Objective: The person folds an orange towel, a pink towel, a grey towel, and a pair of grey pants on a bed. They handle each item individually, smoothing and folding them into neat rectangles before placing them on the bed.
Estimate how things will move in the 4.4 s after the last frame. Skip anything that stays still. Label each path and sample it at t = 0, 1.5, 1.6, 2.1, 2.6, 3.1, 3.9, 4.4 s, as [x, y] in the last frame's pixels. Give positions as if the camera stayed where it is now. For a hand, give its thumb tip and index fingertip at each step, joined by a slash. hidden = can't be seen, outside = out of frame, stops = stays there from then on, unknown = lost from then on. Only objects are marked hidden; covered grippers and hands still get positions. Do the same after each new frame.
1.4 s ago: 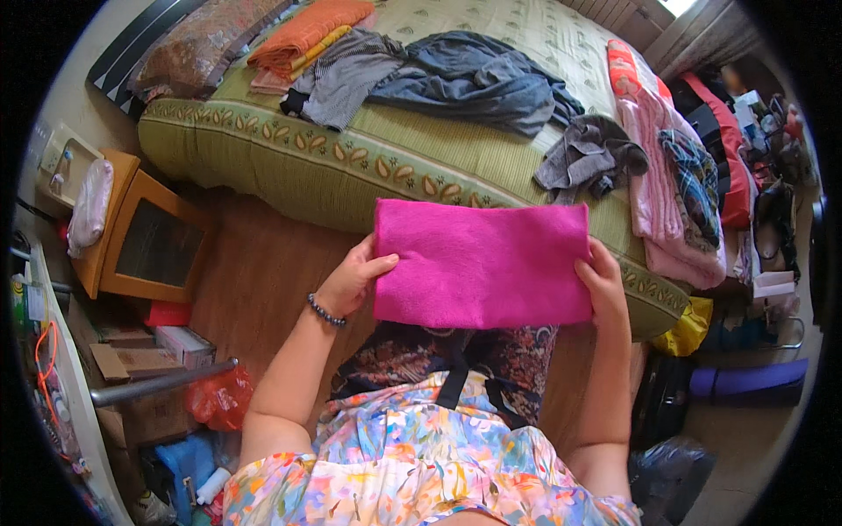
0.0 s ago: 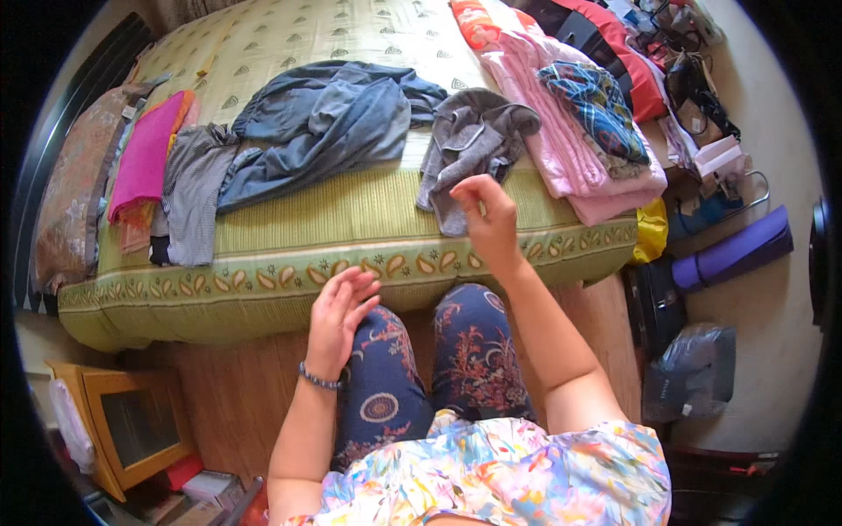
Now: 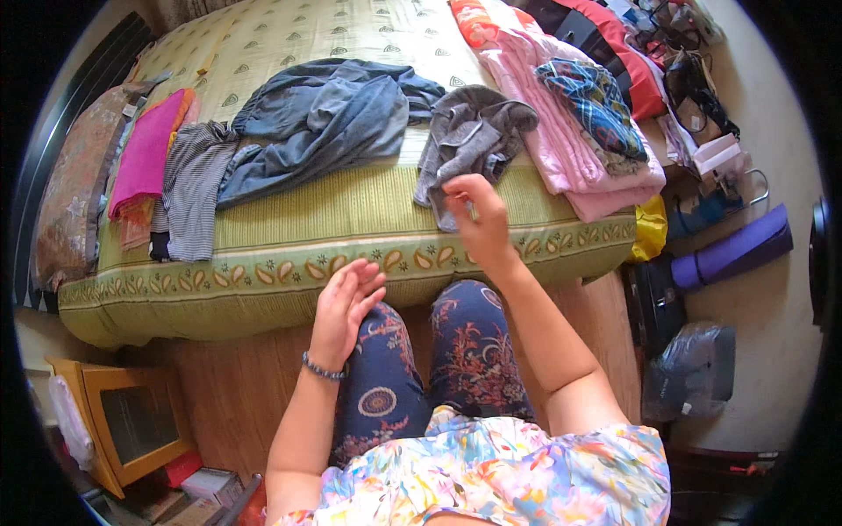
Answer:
grey towel: [471, 141] [451, 326] [450, 330] [451, 325] [474, 312] [486, 366] [441, 226] [413, 372]
left hand: [347, 278]/[357, 266] [365, 374]/[385, 355] [375, 376]/[397, 362] [389, 368]/[396, 344] [466, 382]/[476, 355] [387, 299]/[405, 250] [170, 298]/[161, 256] [223, 422]/[214, 404]
right hand: [449, 197]/[451, 185] [552, 325]/[556, 292] [550, 331]/[552, 302] [544, 332]/[538, 308] [467, 385]/[478, 377] [524, 443]/[519, 431] [677, 297]/[686, 285] [559, 374]/[552, 362]

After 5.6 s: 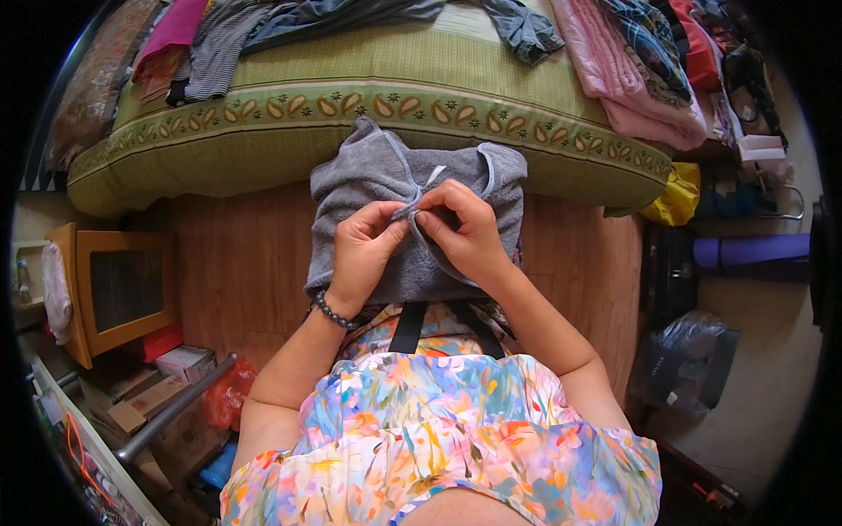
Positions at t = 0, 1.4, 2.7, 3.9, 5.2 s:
grey towel: [414, 217] [466, 269] [429, 258] [473, 278] [515, 275]
left hand: [408, 223]/[410, 209] [289, 199]/[291, 177] [304, 344]/[309, 335] [321, 189]/[343, 192] [462, 176]/[448, 162]
right hand: [423, 218]/[427, 209] [653, 147]/[659, 141] [540, 320]/[538, 314] [374, 350]/[367, 319] [554, 292]/[556, 289]

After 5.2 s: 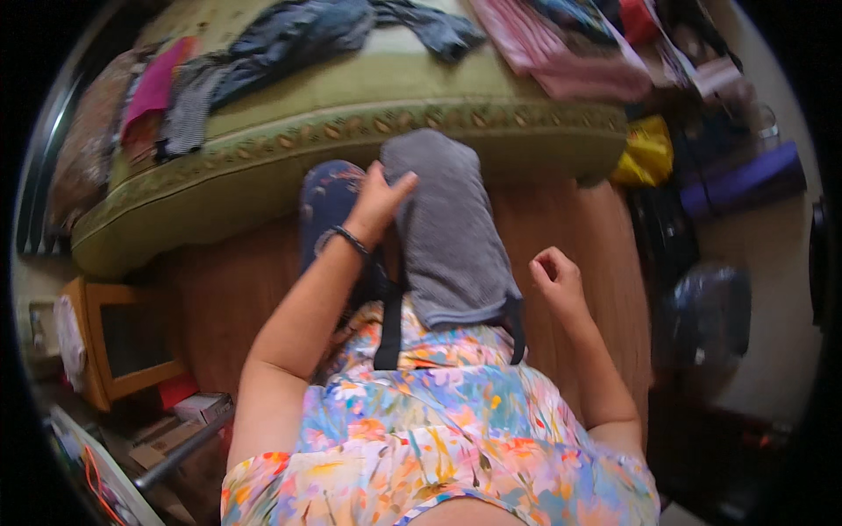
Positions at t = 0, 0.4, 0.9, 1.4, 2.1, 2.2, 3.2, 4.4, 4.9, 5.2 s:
grey towel: [450, 230] [442, 227] [324, 177] [99, 225] [114, 50] [142, 62] [149, 76] stops
blue-grey pants: [303, 36] [303, 36] [303, 36] [303, 36] [303, 36] [303, 36] [348, 46] [364, 167] [335, 186] outside
left hand: [414, 173]/[403, 166] [435, 236]/[446, 229] [264, 249]/[337, 189] [153, 266]/[160, 232] [94, 82]/[98, 80] [125, 113]/[128, 109] [441, 214]/[460, 209] [357, 305]/[404, 333] [148, 179]/[175, 168] unknown
right hand: [528, 264]/[532, 263] [500, 251]/[486, 232] [440, 189]/[439, 144] [318, 208]/[310, 149] [394, 161]/[391, 156] [390, 158]/[388, 155] [447, 154]/[437, 136] [378, 132]/[368, 96] [359, 88]/[370, 80] unknown

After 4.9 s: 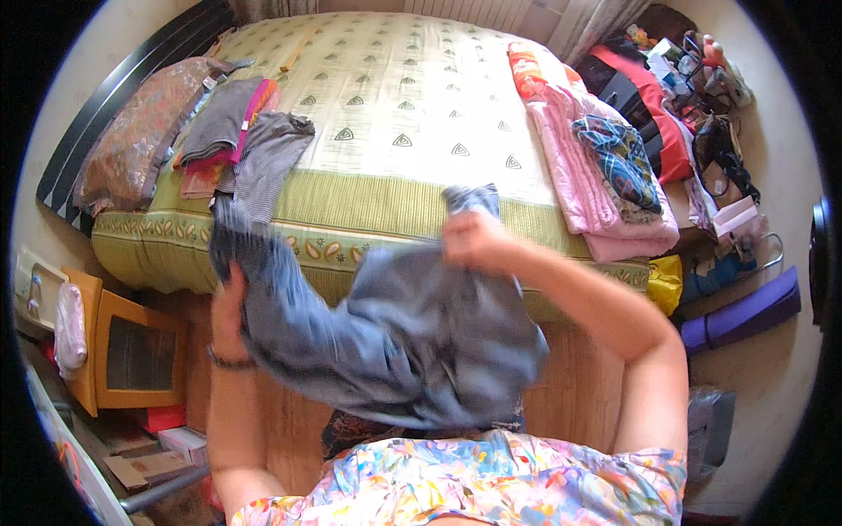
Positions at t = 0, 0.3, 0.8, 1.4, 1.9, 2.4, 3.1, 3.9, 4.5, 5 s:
blue-grey pants: [408, 335] outside [387, 153] [384, 163] [446, 278] [447, 316] [419, 302] [468, 331] [459, 302] [477, 281]
left hand: [216, 271]/[244, 264] outside [356, 245]/[373, 231] [376, 272]/[349, 233] [377, 388]/[381, 367] [375, 436]/[381, 424] [265, 252]/[274, 252] [277, 226]/[282, 228] [278, 195]/[284, 194] [430, 179]/[410, 175]
right hand: [446, 249]/[456, 242] outside [468, 169]/[462, 171] [493, 176]/[497, 170] [561, 348]/[566, 346] [535, 389]/[542, 379] [386, 443]/[385, 424] [506, 457]/[497, 441] [537, 390]/[532, 382] [540, 394]/[543, 387]

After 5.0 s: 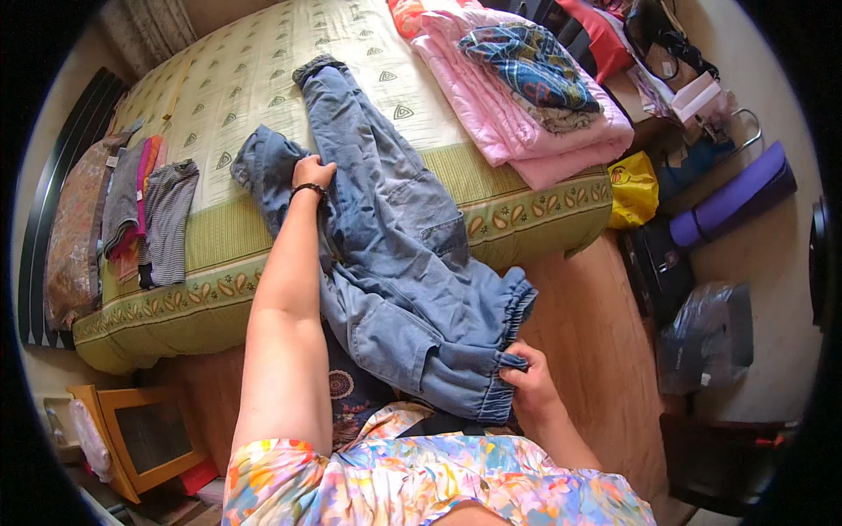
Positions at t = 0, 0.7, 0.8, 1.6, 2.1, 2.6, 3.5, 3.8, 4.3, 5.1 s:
blue-grey pants: [388, 263] [413, 309] [413, 307] [255, 110] [283, 183] [328, 229] [268, 218] [260, 220] [281, 225] [315, 206]
left hand: [333, 162]/[314, 165] [224, 290]/[260, 276] [229, 282]/[260, 271] [97, 187]/[114, 188] [144, 312]/[153, 301] [139, 382]/[151, 372] [105, 340]/[109, 333] [101, 343]/[106, 338] [122, 245]/[131, 244] [181, 204]/[170, 213]
right hand: [502, 370]/[504, 361] [685, 281]/[673, 248] [692, 284]/[680, 251] [519, 37]/[509, 36] [526, 162]/[522, 151] [579, 233]/[579, 226] [446, 153]/[478, 127] [466, 149]/[477, 137] [531, 169]/[551, 143] [548, 177]/[558, 173]

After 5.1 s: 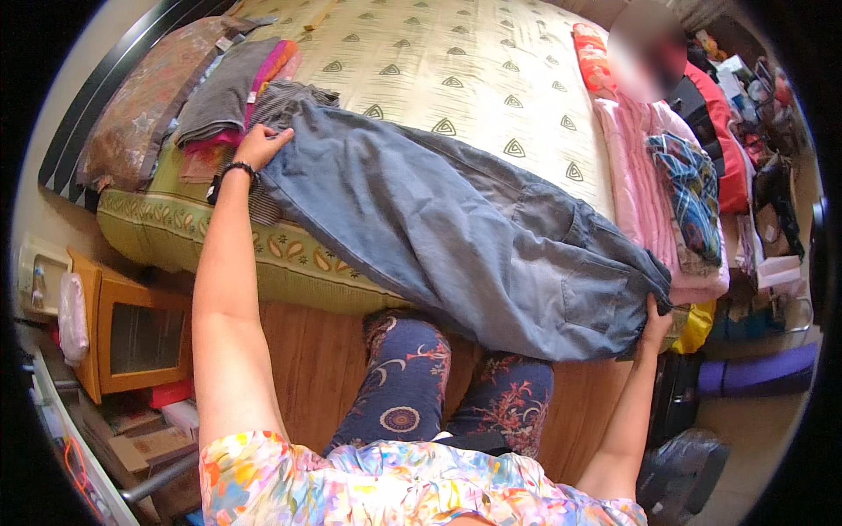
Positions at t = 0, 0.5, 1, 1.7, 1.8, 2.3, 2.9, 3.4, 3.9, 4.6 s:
blue-grey pants: [454, 224] [455, 226] [439, 207] [427, 232] [428, 234] [432, 224] [402, 230] [408, 232] [426, 234] [437, 242]
left hand: [287, 134]/[267, 135] [284, 131]/[276, 137] [164, 160]/[168, 160] [296, 195]/[295, 176] [283, 177]/[276, 165] [314, 145]/[310, 129] [344, 293]/[349, 297] [413, 288]/[415, 296] [427, 275]/[438, 288] [416, 286]/[426, 278]
right hand: [650, 293]/[657, 290] [640, 295]/[644, 290] [664, 233]/[673, 227] [592, 221]/[592, 214] [613, 211]/[615, 207] [615, 205]/[615, 208] [486, 282]/[490, 255] [457, 284]/[459, 279] [471, 293]/[476, 282] [473, 306]/[487, 302]

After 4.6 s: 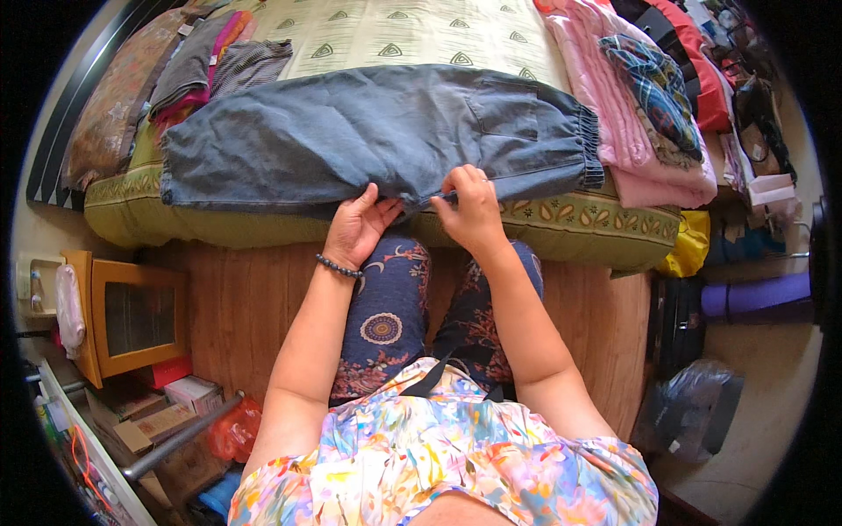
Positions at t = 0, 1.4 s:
blue-grey pants: [388, 138] [368, 147]
left hand: [375, 186]/[385, 178] [338, 205]/[351, 210]
right hand: [436, 200]/[449, 192] [434, 211]/[435, 204]

